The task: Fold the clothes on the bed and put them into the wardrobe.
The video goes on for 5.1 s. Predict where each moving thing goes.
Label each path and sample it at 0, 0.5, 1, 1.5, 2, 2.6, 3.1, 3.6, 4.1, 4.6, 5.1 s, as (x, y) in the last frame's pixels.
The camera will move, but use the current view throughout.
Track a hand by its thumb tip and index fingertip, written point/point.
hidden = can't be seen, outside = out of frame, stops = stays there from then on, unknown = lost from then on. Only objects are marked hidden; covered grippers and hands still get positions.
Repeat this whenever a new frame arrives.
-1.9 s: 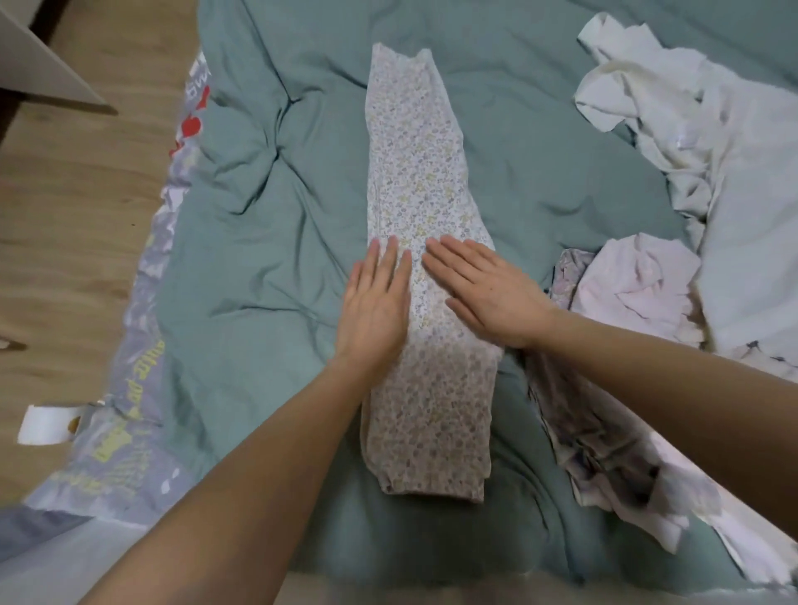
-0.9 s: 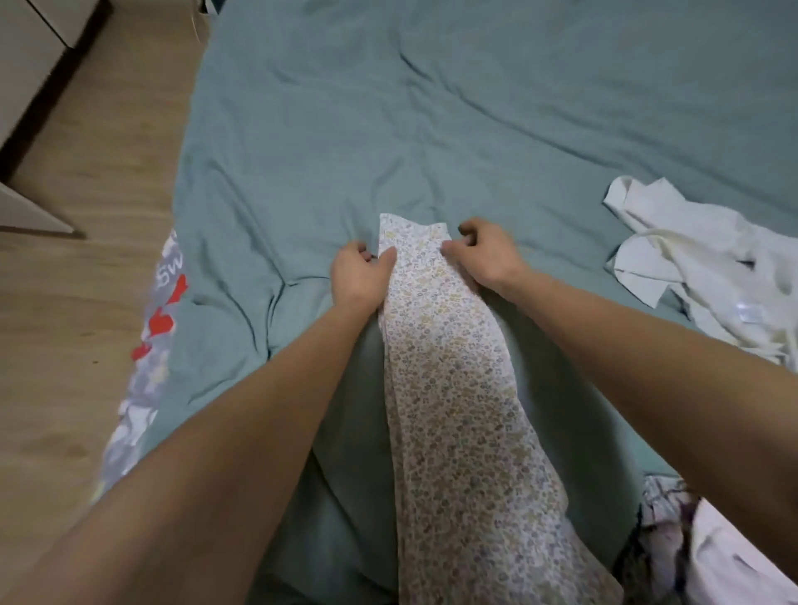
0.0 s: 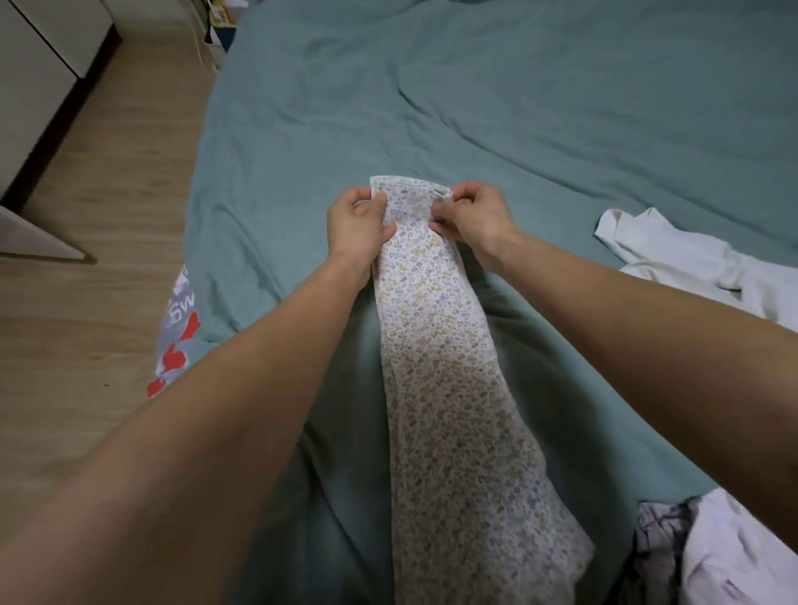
white floral pants: (455, 405) outside outside outside (476, 602) (473, 588) outside outside outside outside outside
left hand: (381, 196)/(381, 198) (448, 514)/(440, 497) outside outside (412, 465)/(403, 507) (414, 444)/(415, 446) (377, 437)/(358, 449) (432, 544)/(411, 537) (398, 554)/(398, 529) (437, 515)/(423, 529) (436, 496)/(439, 502)
right hand: (432, 212)/(445, 205) (532, 522)/(522, 524) outside outside (501, 433)/(529, 465) (521, 425)/(522, 423) (488, 525)/(489, 530) (481, 547)/(462, 524) (494, 582)/(497, 543) (550, 513)/(541, 518) (487, 513)/(484, 517)

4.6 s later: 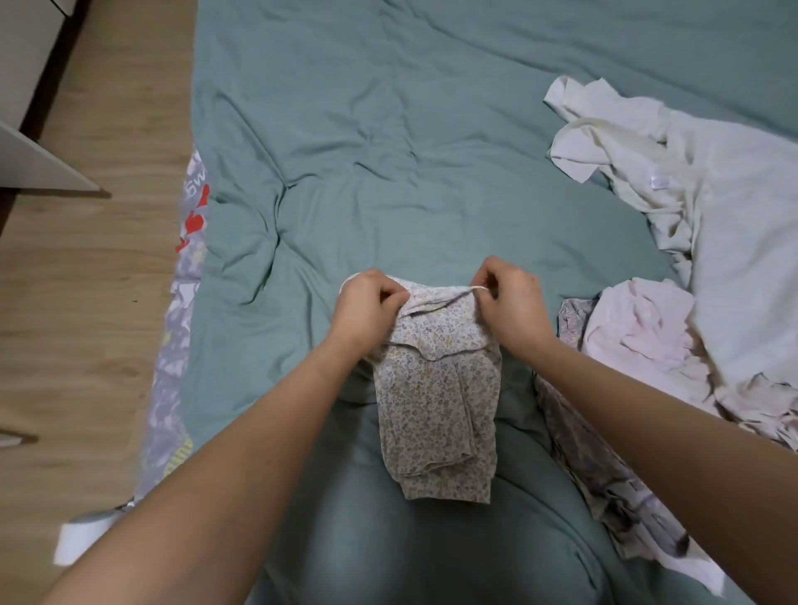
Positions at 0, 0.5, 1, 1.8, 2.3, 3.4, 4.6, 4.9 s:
white floral pants: (434, 384) (432, 386) (440, 360) (440, 364) (441, 365) (439, 356) (431, 336) (431, 329)
left hand: (401, 294)/(392, 307) (400, 281)/(403, 286) (409, 246)/(407, 249) (437, 252)/(429, 251) (428, 243)/(418, 247) (398, 255)/(394, 248) (384, 282)/(350, 272) (354, 328)/(366, 323)
right hand: (485, 290)/(477, 291) (435, 282)/(433, 283) (470, 242)/(476, 243) (442, 245)/(462, 264) (450, 252)/(467, 252) (460, 241)/(459, 230) (446, 260)/(443, 241) (453, 344)/(439, 323)

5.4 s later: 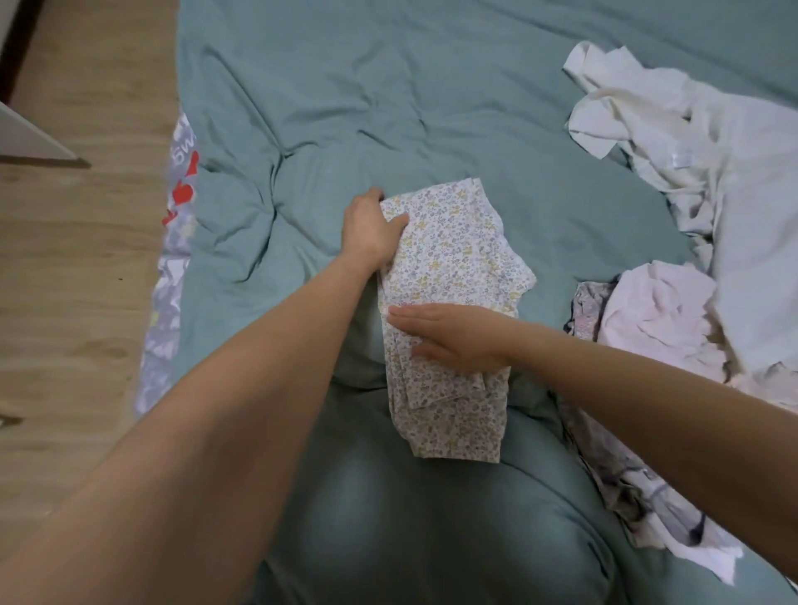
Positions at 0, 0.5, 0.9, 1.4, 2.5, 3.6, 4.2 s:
white floral pants: (449, 297) (456, 364) (456, 377) (453, 381) (42, 400) hidden hidden
left hand: (403, 212)/(383, 202) (436, 326)/(438, 309) (416, 443)/(422, 421) (411, 310)/(401, 334) outside unknown
right hand: (413, 345)/(390, 312) (502, 284)/(492, 225) (502, 437)/(501, 430) (455, 334)/(473, 318) outside unknown

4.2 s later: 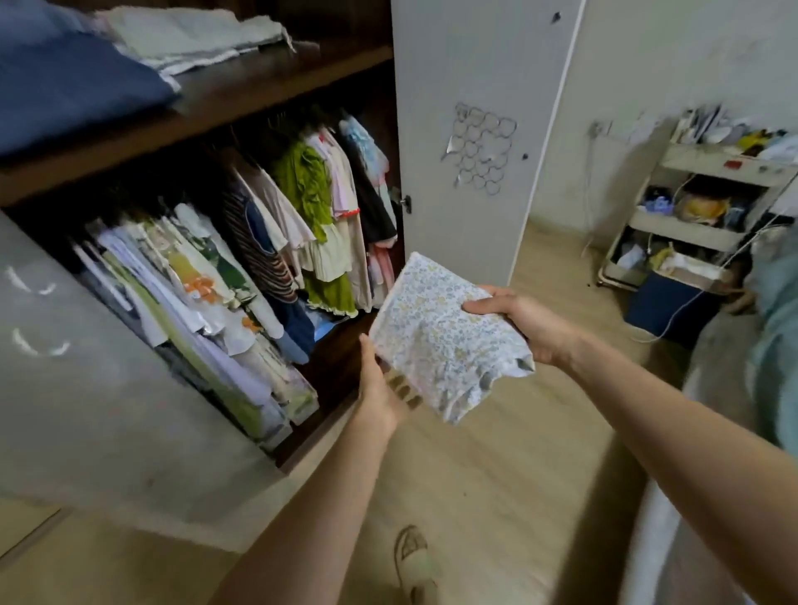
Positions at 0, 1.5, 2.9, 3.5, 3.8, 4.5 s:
white floral pants: (449, 334) (237, 85) hidden hidden hidden hidden
left hand: (370, 330)/(408, 345) (211, 55)/(197, 58) (390, 468)/(374, 494) outside unknown
right hand: (463, 311)/(444, 303) (233, 60)/(226, 58) (331, 423)/(331, 437) outside unknown

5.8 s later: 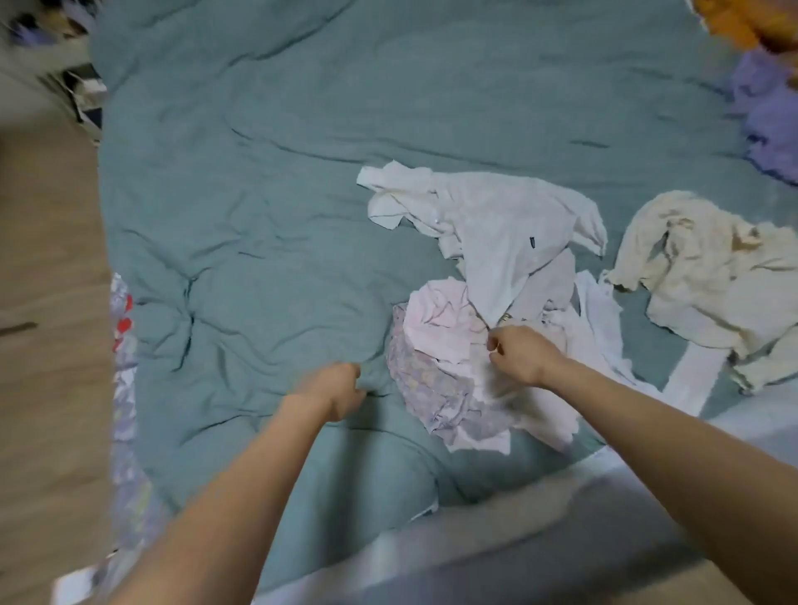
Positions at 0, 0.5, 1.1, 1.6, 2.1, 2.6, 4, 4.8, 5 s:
purple floral long-sleeve shirt: (434, 389) (438, 394) (439, 389) (354, 284) (141, 335) (292, 378) (216, 335) (177, 307) (245, 376)
pale pink garment: (451, 327) (459, 344) (469, 354) (470, 376) stops
left hand: (363, 386)/(354, 372) (406, 318)/(397, 323) (401, 323)/(401, 324) (273, 184)/(295, 202) (8, 191)/(18, 218) (84, 260)/(111, 278) (128, 224)/(135, 234) (65, 267)/(66, 293) (113, 348)/(93, 370)
right hand: (498, 350)/(493, 351) (430, 301)/(419, 282) (448, 313)/(454, 316) (362, 273)/(334, 255) (227, 309)/(249, 304) (252, 283)/(253, 275) (337, 264)/(337, 276) (288, 181)/(295, 189) (319, 315)/(331, 306)

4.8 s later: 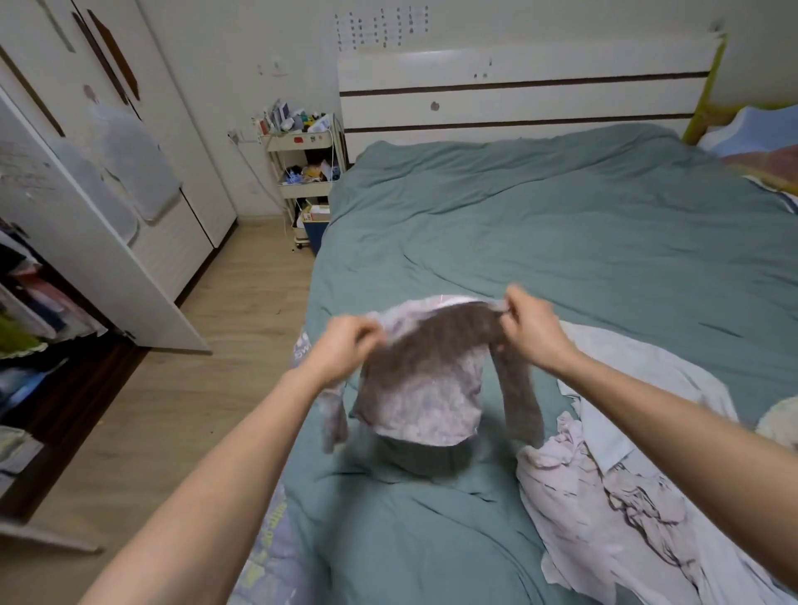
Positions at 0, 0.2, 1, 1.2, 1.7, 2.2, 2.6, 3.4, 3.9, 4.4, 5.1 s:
purple floral long-sleeve shirt: (424, 374) (436, 431) (415, 418) (424, 440) (431, 369) (433, 292) (430, 404) (438, 447) (437, 451) (431, 445) (436, 456)
left hand: (376, 336)/(372, 350) (367, 387)/(358, 396) (350, 405)/(337, 414) (351, 377)/(343, 392) (363, 321)/(363, 325) (363, 295)/(372, 296) (366, 452)/(373, 455) (387, 398)/(389, 398) (390, 389)/(393, 390) (389, 374)/(395, 378) (392, 397)/(389, 392)
right hand: (499, 319)/(506, 326) (494, 405)/(508, 401) (502, 398)/(501, 395) (498, 370)/(499, 368) (502, 315)/(501, 316) (505, 293)/(502, 293) (507, 440)/(497, 440) (475, 377)/(476, 376) (460, 377)/(460, 376) (467, 386)/(461, 387) (480, 380)/(468, 386)

